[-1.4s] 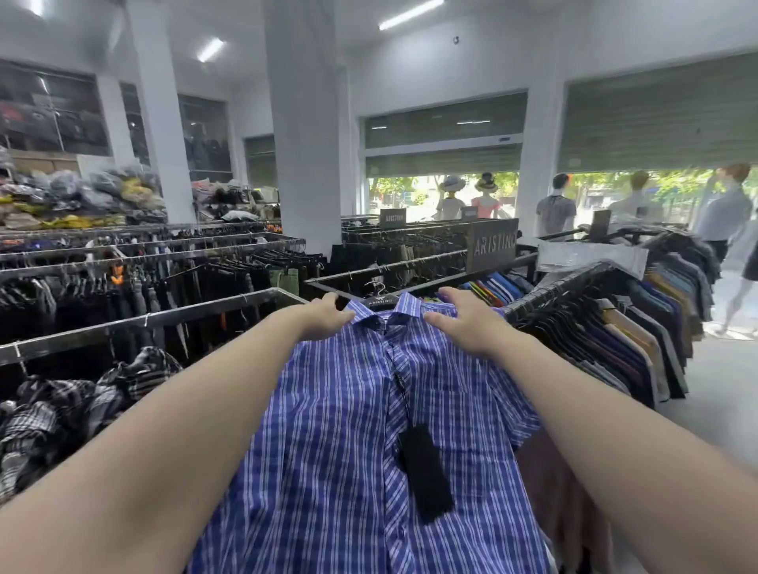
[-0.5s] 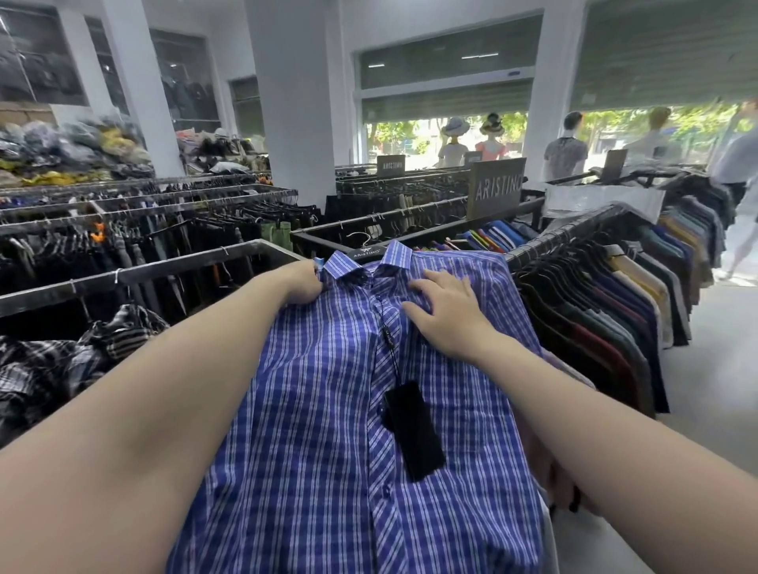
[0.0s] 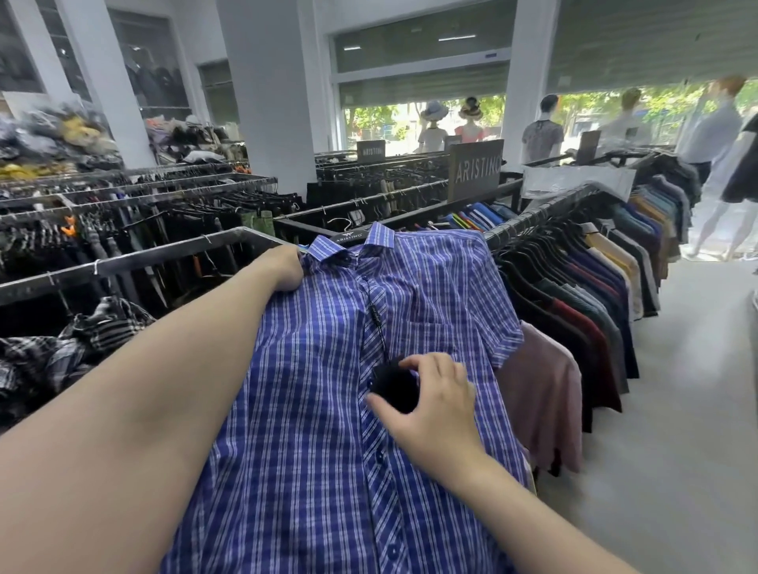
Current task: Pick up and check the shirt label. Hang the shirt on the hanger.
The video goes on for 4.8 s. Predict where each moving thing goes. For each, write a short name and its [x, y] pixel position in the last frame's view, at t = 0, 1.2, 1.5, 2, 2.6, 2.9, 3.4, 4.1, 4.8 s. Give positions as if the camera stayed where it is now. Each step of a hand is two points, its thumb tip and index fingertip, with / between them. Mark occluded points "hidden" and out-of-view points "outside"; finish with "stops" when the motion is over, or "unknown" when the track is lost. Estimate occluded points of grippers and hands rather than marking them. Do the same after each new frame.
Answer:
blue plaid shirt on a hanger: [361, 408] [356, 409] [358, 411] [359, 408] [360, 406] [367, 396] [386, 377] [457, 353] [556, 415]
black hang tag: [397, 391] [417, 401] [403, 409] [398, 411] [405, 407] [407, 405] [430, 403] [504, 415] [552, 515]
left hand: [294, 267]/[299, 272] [298, 267]/[305, 270] [298, 267]/[306, 269] [295, 262]/[303, 273] [296, 227]/[299, 221] [305, 207]/[313, 202] [328, 158]/[342, 153] [385, 85]/[399, 78] outside
right hand: [367, 398]/[399, 370] [429, 399]/[408, 384] [420, 428]/[399, 412] [423, 445]/[407, 424] [457, 409]/[447, 417] [477, 335]/[467, 341] [505, 202]/[527, 168] [656, 84]/[645, 71] unknown

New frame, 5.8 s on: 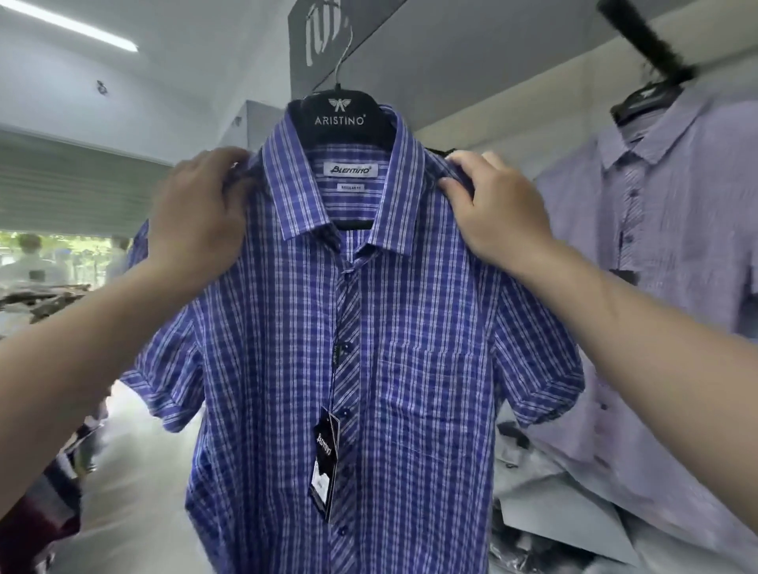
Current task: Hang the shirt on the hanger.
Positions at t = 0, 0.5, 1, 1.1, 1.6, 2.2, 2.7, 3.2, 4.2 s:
blue plaid shirt on a hanger: [347, 391] [487, 342] [566, 289] [580, 276] [633, 240] [628, 249] [628, 258] [621, 264] [601, 278]
black hang tag: [324, 462] [485, 400] [547, 334] [567, 318] [629, 283] [615, 281] [617, 295] [606, 307] [591, 312]
left hand: [247, 170]/[246, 155] [407, 162]/[404, 150] [494, 124]/[495, 111] [513, 110]/[516, 98] [561, 90]/[565, 82] [563, 108]/[565, 100] [559, 128]/[561, 119] [560, 137]/[558, 130] [558, 183]/[556, 157]
right hand: [446, 175]/[446, 163] [595, 133]/[597, 125] [686, 80]/[692, 72] [714, 62]/[722, 55] [757, 30]/outside [733, 57]/[737, 50] [726, 77]/[731, 70] [723, 92]/[730, 89] [682, 185]/[685, 159]

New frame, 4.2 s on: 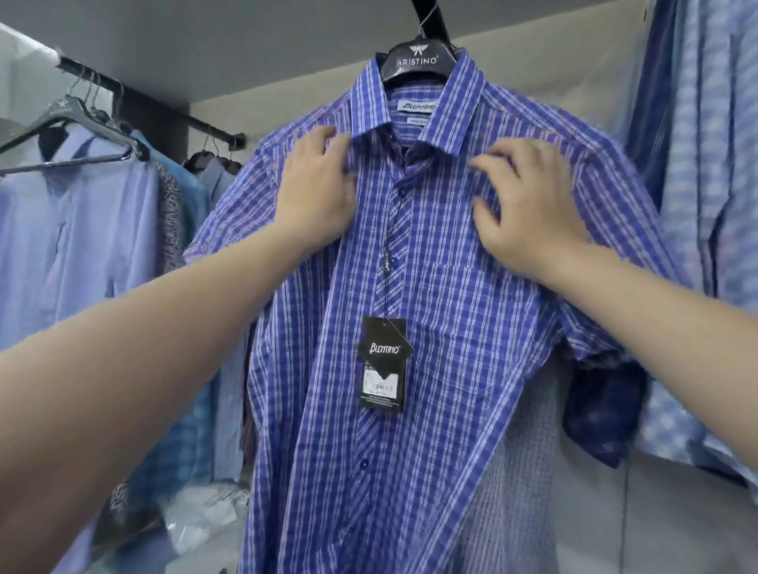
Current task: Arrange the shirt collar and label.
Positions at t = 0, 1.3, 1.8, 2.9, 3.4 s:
left hand: [347, 175]/[344, 139] [384, 349]/[380, 333] [378, 347]/[372, 342] [371, 349]/[369, 345] [356, 351]/[352, 347]
right hand: [481, 198]/[483, 167] [389, 357]/[388, 354] [403, 370]/[404, 355] [414, 379]/[404, 364] [419, 374]/[411, 363]

